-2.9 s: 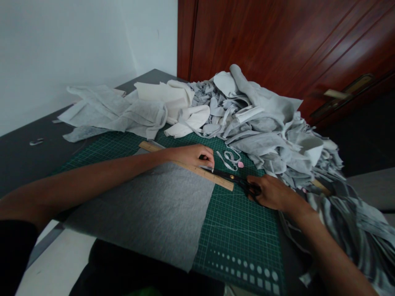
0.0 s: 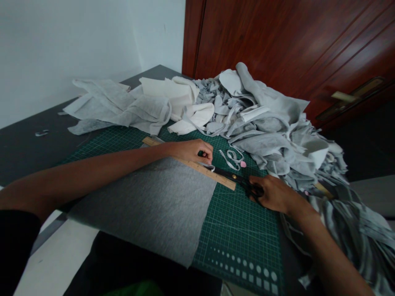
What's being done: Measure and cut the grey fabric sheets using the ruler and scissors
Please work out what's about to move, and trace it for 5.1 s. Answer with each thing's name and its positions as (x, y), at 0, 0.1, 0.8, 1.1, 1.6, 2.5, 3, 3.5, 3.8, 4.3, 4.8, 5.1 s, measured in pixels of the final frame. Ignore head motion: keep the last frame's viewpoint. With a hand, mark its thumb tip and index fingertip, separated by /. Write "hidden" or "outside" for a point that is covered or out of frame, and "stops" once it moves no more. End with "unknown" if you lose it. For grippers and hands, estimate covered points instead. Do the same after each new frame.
right hand: (254, 196)/(256, 194) (254, 196)/(256, 194) (247, 192)/(250, 190) stops

